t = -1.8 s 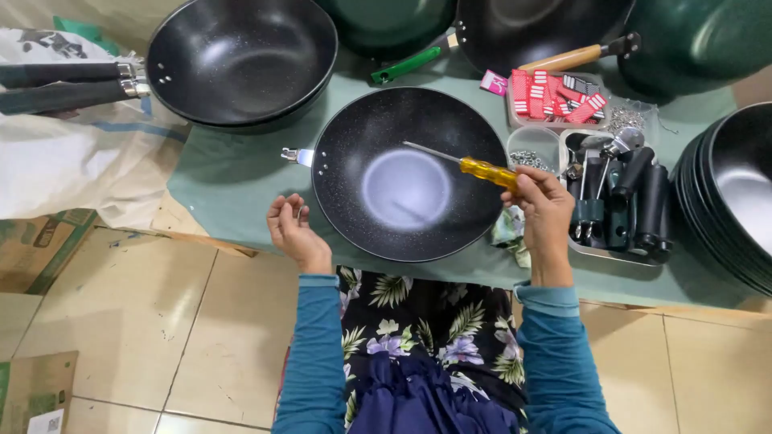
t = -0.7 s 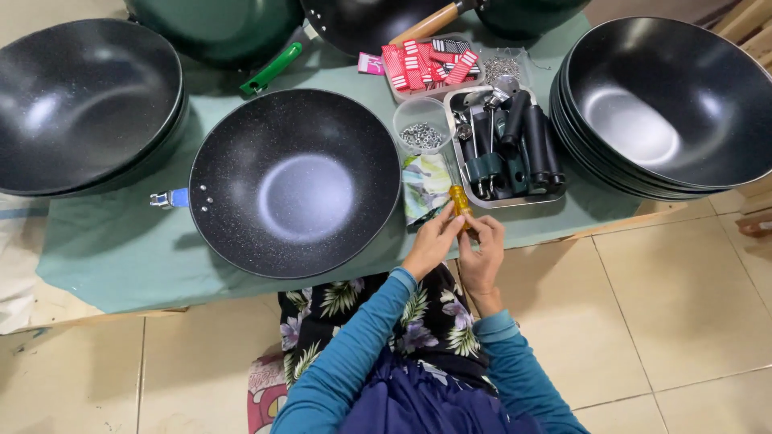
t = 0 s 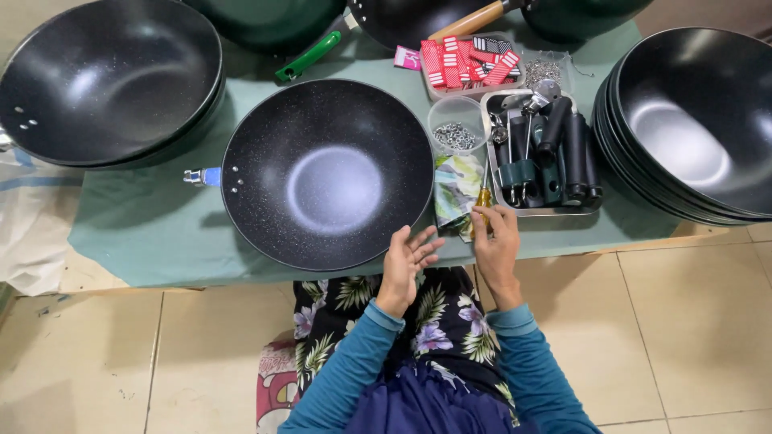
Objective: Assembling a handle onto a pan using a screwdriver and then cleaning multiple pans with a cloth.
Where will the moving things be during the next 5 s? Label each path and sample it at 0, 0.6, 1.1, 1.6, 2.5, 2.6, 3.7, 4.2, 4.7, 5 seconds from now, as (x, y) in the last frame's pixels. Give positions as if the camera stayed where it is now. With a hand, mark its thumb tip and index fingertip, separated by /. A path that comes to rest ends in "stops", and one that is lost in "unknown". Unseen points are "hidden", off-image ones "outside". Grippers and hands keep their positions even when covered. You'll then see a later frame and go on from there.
black speckled wok: (327, 176) (350, 183) (323, 165) (323, 156) (330, 147) (331, 147) (340, 149) stops
black tubular pan handle: (554, 124) (554, 124) (554, 124) (554, 124) (554, 124) (554, 124) (554, 124) (557, 120) (532, 177) (491, 204)
left hand: (402, 226)/(428, 227) (318, 267)/(344, 272) (303, 225)/(269, 219) (293, 237)/(279, 216) (244, 180)/(221, 172) (255, 183)/(234, 165) (494, 197)/(495, 175) (482, 196)/(490, 176) (479, 202)/(479, 178) (506, 228)/(492, 192)
right hand: (474, 212)/(474, 207) (443, 142)/(442, 124) (413, 211)/(439, 176) (421, 174)/(440, 151) (403, 202)/(417, 178) (422, 200)/(431, 177) (557, 175)/(559, 157) (545, 144)/(558, 129) (575, 170)/(588, 147) (514, 186)/(535, 148)

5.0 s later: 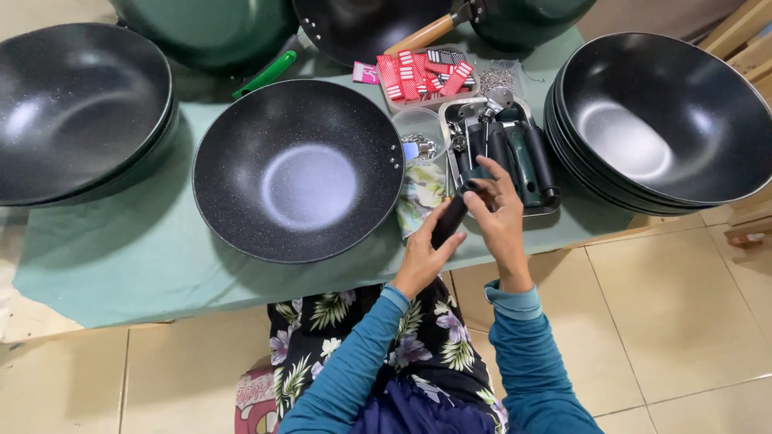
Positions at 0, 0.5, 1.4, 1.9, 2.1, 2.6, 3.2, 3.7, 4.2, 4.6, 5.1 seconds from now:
black speckled wok: (298, 171) (298, 171) (298, 171) (279, 168) (277, 166) (280, 166) (281, 163) stops
black tubular pan handle: (454, 213) (418, 188) (468, 181) (478, 171) (474, 161) (459, 147) (445, 133) stops
left hand: (465, 235)/(449, 202) (433, 194)/(429, 183) (388, 206)/(378, 199) (378, 195)/(366, 180) (399, 164)/(398, 140) (409, 153)/(406, 134) (409, 149)/(403, 130) (410, 147)/(405, 127) (417, 144)/(410, 122) (418, 139)/(419, 122) (415, 141)/(419, 121)
right hand: (466, 195)/(482, 158) (442, 214)/(441, 194) (509, 184)/(507, 170) (513, 174)/(508, 162) (510, 165)/(507, 149) (490, 148)/(498, 120) (472, 127)/(478, 101) (467, 127)/(473, 106) (465, 124)/(470, 104) (466, 130)/(479, 104) (476, 168)/(478, 152)

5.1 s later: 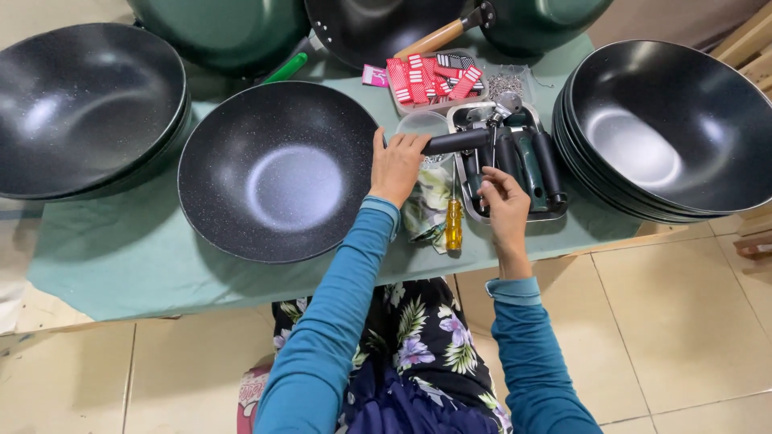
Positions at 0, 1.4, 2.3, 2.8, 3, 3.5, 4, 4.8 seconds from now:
black speckled wok: (281, 172) (280, 169) (275, 174) (271, 183) (268, 185) (261, 188) (256, 188) (262, 182)
black tubular pan handle: (452, 143) (449, 143) (444, 204) (440, 210) (441, 214) (440, 217) (441, 215) (436, 206)
green end cap with long eye bolt: (476, 184) (492, 181) (545, 234) (578, 279) (570, 280) (510, 250) (499, 234) (488, 222)
left hand: (423, 155)/(427, 135) (409, 157)/(425, 132) (404, 217)/(417, 186) (425, 224)/(423, 212) (409, 212)/(421, 212) (399, 208)/(401, 209) (398, 206)/(402, 208) (396, 199)/(401, 200)
right hand: (484, 184)/(487, 168) (504, 199)/(506, 183) (568, 249)/(565, 230) (610, 292)/(601, 269) (600, 292)/(590, 270) (536, 252)/(527, 231) (528, 234)/(516, 216) (488, 235)/(500, 207)

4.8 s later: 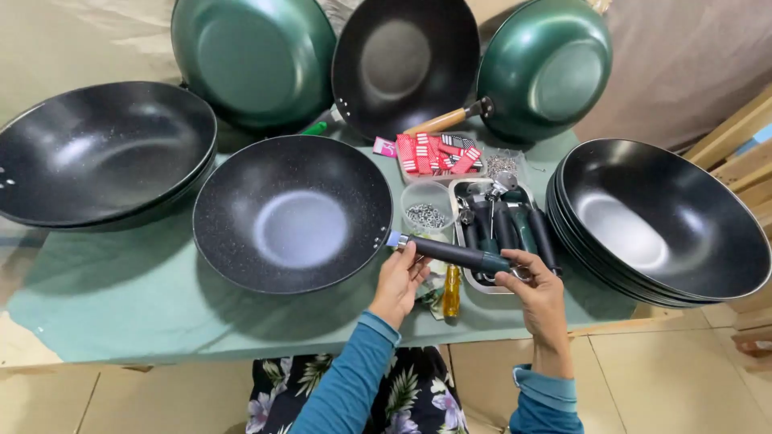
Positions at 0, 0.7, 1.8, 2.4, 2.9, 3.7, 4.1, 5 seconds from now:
left hand: (411, 242)/(413, 245) (440, 252)/(440, 258) (481, 259)/(471, 253) (480, 258)/(471, 254) (482, 259)/(474, 257) (392, 241)/(401, 239) stops
right hand: (495, 277)/(506, 253) (505, 265)/(500, 254) (506, 286)/(511, 264) (506, 275)/(507, 258) stops

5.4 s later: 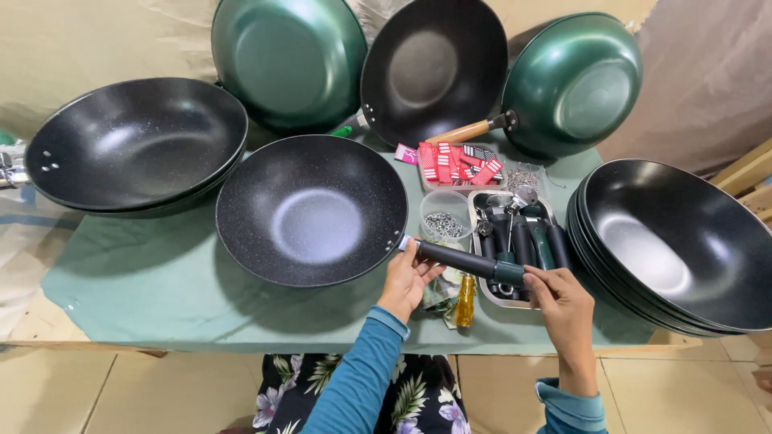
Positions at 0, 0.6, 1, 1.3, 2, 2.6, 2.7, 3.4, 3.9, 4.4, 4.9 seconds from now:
right hand: (529, 281)/(526, 270) (511, 289)/(520, 258) (504, 280)/(512, 262) (511, 281)/(520, 263) (514, 297)/(515, 264) (525, 268)/(521, 254) (517, 276)/(518, 255) (528, 276)/(521, 264) (527, 256)/(528, 275) (538, 290)/(529, 252) (530, 289)/(526, 254)

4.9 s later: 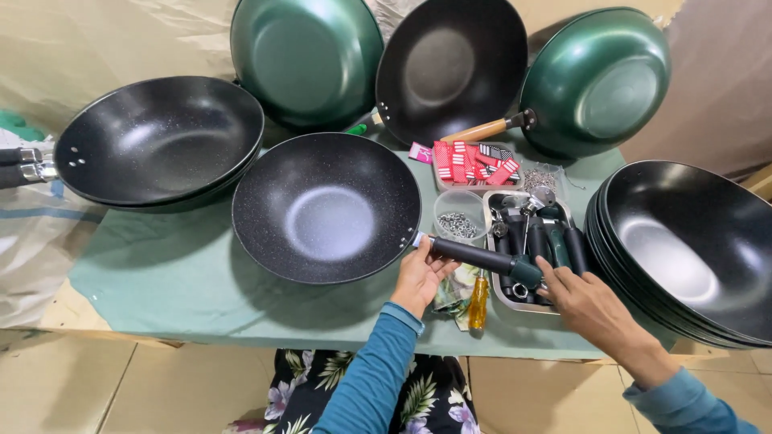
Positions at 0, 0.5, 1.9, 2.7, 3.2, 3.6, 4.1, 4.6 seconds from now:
right hand: (544, 292)/(542, 255) (546, 263)/(544, 294) (545, 295)/(546, 278) (545, 295)/(542, 286) (545, 275)/(549, 274) (550, 281)/(544, 290) (545, 272)/(543, 269) (531, 283)/(538, 274)

